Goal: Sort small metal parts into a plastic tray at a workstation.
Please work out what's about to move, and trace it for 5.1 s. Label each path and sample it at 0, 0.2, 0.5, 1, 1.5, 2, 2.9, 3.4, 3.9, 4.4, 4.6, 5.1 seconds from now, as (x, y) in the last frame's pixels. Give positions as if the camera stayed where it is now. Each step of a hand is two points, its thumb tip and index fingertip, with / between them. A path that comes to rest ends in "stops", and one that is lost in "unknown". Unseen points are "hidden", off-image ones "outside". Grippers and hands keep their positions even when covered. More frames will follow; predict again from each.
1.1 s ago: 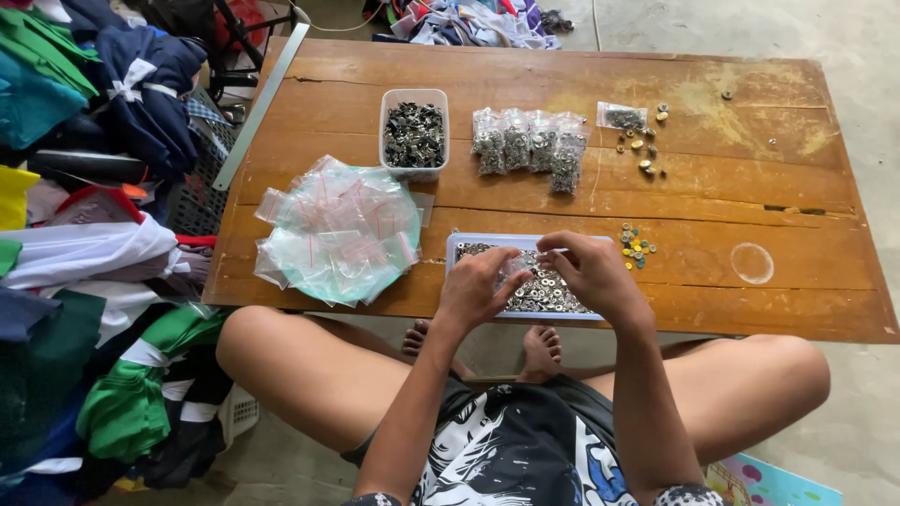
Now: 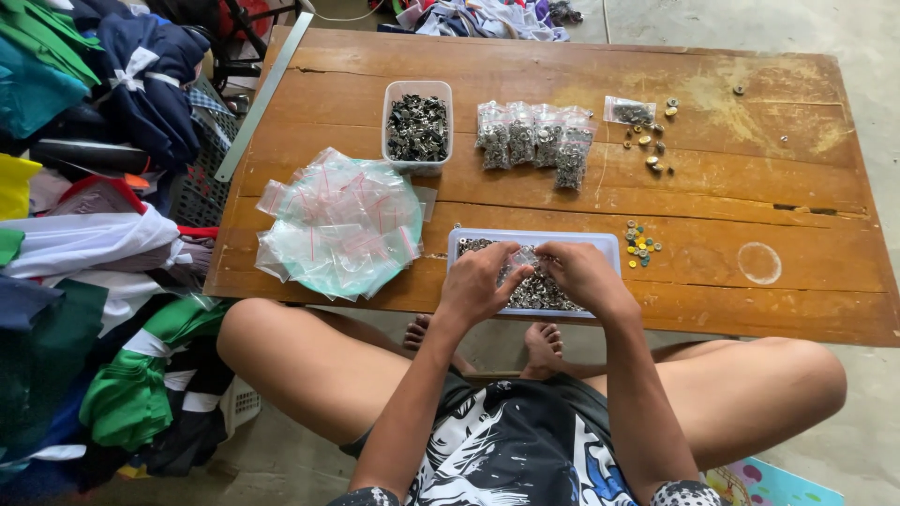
right hand: (546, 266)/(538, 258) (546, 269)/(540, 259) (549, 266)/(539, 260) (546, 257)/(533, 248) (544, 262)/(527, 253) (547, 259)/(528, 250) (529, 284)/(530, 280) (540, 265)/(532, 256) (540, 254)/(527, 246) (545, 257)/(527, 244) (547, 249)/(533, 239) (515, 284)/(522, 277)

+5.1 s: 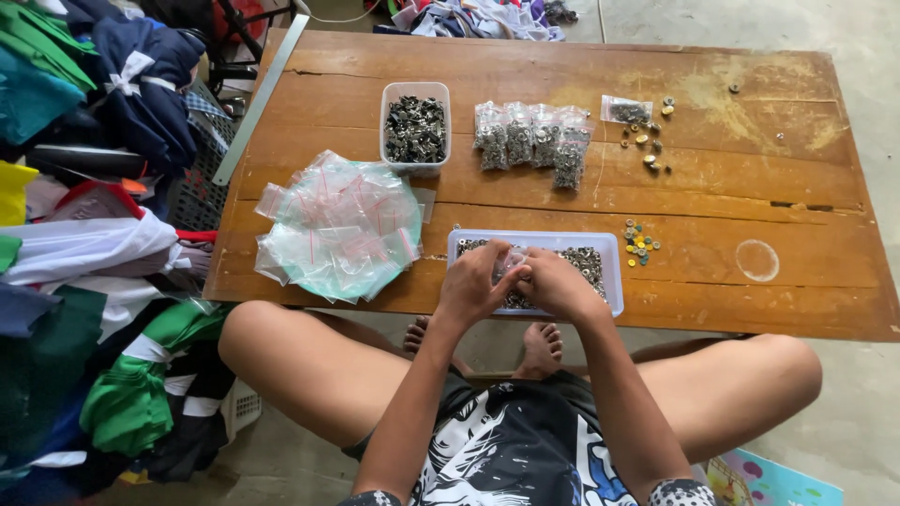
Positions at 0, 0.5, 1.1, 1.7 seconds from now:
right hand: (513, 282)/(520, 275) (532, 270)/(526, 261) (538, 271)/(530, 259) (541, 261)/(531, 246)

